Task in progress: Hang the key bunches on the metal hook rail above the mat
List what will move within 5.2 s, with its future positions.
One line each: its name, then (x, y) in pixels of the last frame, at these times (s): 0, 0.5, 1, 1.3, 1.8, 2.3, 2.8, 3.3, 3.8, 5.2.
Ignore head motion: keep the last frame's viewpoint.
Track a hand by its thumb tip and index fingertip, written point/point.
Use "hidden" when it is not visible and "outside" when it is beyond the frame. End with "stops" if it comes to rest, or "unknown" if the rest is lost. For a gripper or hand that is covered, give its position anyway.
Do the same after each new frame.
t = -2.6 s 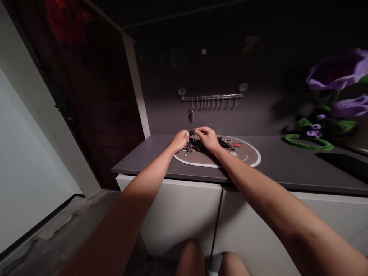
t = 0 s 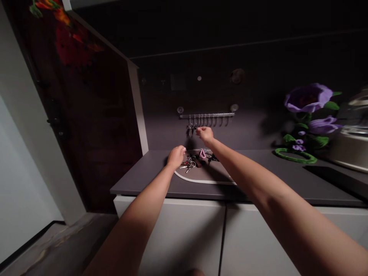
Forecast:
key bunch with tan strap: (189, 164) (189, 164) (191, 163) (191, 161) (188, 155) (190, 155) (192, 155) (196, 149) (198, 132) (197, 134)
left hand: (184, 149)/(186, 152) (190, 159)/(191, 159) (191, 162)/(191, 163) (191, 158)/(191, 159) (191, 149)/(188, 149) (191, 148)/(188, 148) (193, 149)/(190, 148) (188, 148)/(190, 151) (187, 149)/(189, 152) (185, 149)/(188, 151)
right hand: (197, 129)/(195, 130) (196, 154)/(195, 156) (195, 159)/(194, 163) (195, 159)/(194, 162) (194, 152)/(192, 151) (193, 152)/(193, 150) (195, 150)/(195, 150) (201, 140)/(202, 141) (201, 121)/(201, 124) (202, 127)/(203, 128)

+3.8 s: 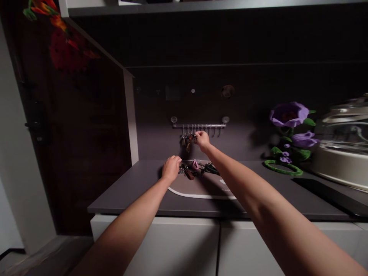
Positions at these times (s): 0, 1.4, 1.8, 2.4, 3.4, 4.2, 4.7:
small metal key bunch: (183, 169) (183, 169) (183, 169) (183, 170) (182, 169) (186, 167) (191, 164)
left hand: (180, 159)/(181, 162) (177, 160)/(180, 161) (179, 162)/(181, 162) (179, 169)/(183, 168) (182, 163)/(182, 162) stops
right hand: (194, 131)/(193, 134) (195, 137)/(196, 137) (191, 145)/(191, 146) (187, 167)/(186, 169) (184, 167)/(184, 167) (187, 163)/(186, 164) (192, 158)/(192, 160)

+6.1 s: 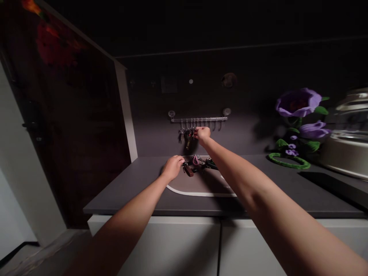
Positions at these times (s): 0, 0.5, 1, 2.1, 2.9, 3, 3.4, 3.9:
key bunch with pink loop: (195, 161) (195, 161) (195, 161) (194, 161) (195, 157) (196, 156) (192, 150) (191, 148)
left hand: (183, 159)/(185, 163) (182, 159)/(185, 162) (180, 158)/(183, 161) (182, 162)/(185, 162) (183, 162)/(185, 162) (183, 162)/(185, 162) (181, 158)/(181, 154) (178, 151)/(179, 153)

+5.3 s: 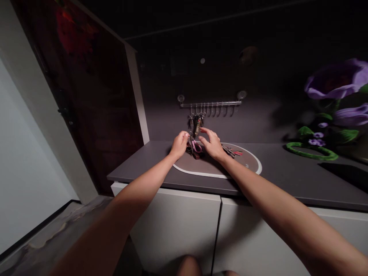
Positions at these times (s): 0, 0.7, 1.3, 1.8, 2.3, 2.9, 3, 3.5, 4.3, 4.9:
key bunch with pink loop: (195, 146) (196, 144) (209, 125) stops
black-headed key on ring: hidden hidden (203, 154) (203, 154) (203, 154) (203, 154) (203, 154) (201, 153) (199, 146) (198, 145)
left hand: (188, 133)/(189, 137) (191, 137)/(193, 136) (190, 140)/(192, 144) (190, 140)/(191, 143) (190, 140)/(192, 143) (192, 142)/(194, 143) (192, 142)/(194, 143) (192, 143)/(194, 144) (196, 146)/(196, 148) (196, 143)/(196, 146)
right hand: (200, 137)/(199, 129) (199, 135)/(198, 137) (212, 114)/(212, 117) unknown

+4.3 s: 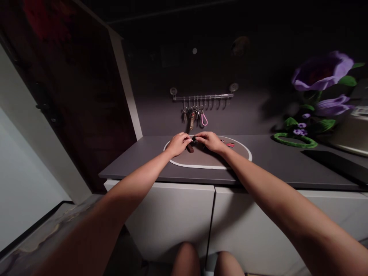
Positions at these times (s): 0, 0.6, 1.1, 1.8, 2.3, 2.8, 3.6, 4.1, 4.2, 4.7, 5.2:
black-headed key on ring: (194, 140) (192, 138) (190, 139) (192, 136) (202, 123) (208, 113) (207, 114) (208, 113) (207, 112) stops
left hand: (190, 139)/(191, 142) (190, 136)/(190, 139) (188, 134)/(189, 136) (188, 132)/(189, 133) (186, 133)/(188, 136) (186, 134)/(188, 137) (186, 134)/(187, 137) (184, 134)/(186, 136) (184, 133)/(186, 136) (183, 135)/(185, 136) (182, 136)/(184, 137)
right hand: (196, 138)/(193, 138) (193, 135)/(191, 134) (192, 136)/(190, 133) (195, 131)/(194, 133) (205, 120)/(204, 122) (210, 104)/(208, 105) (209, 108)/(208, 109) (210, 110)/(210, 108) (209, 110)/(211, 107) (197, 127)/(197, 128) (185, 149)/(190, 149)

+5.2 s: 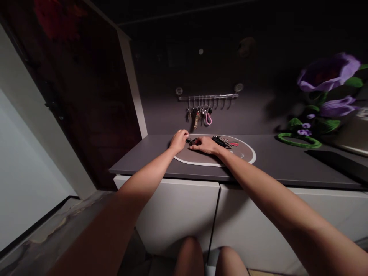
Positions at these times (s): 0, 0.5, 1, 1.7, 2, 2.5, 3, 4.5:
key bunch with brown fob: (193, 143) (193, 140) (195, 138) (196, 134) (195, 133) (187, 136) (190, 138) (194, 132)
left hand: (187, 135)/(189, 136) (188, 136)/(190, 136) (191, 135)/(191, 134) (191, 136)/(190, 135) (189, 134)/(188, 136) (181, 128)/(180, 130) (186, 129)/(186, 131) (193, 124)/(191, 126)
right hand: (191, 147)/(195, 148) (197, 138)/(197, 141) (198, 131)/(197, 134) (200, 127)/(200, 130) (203, 126)/(202, 128) (198, 133)/(198, 133) (195, 133)/(193, 130) (197, 126)/(197, 127)

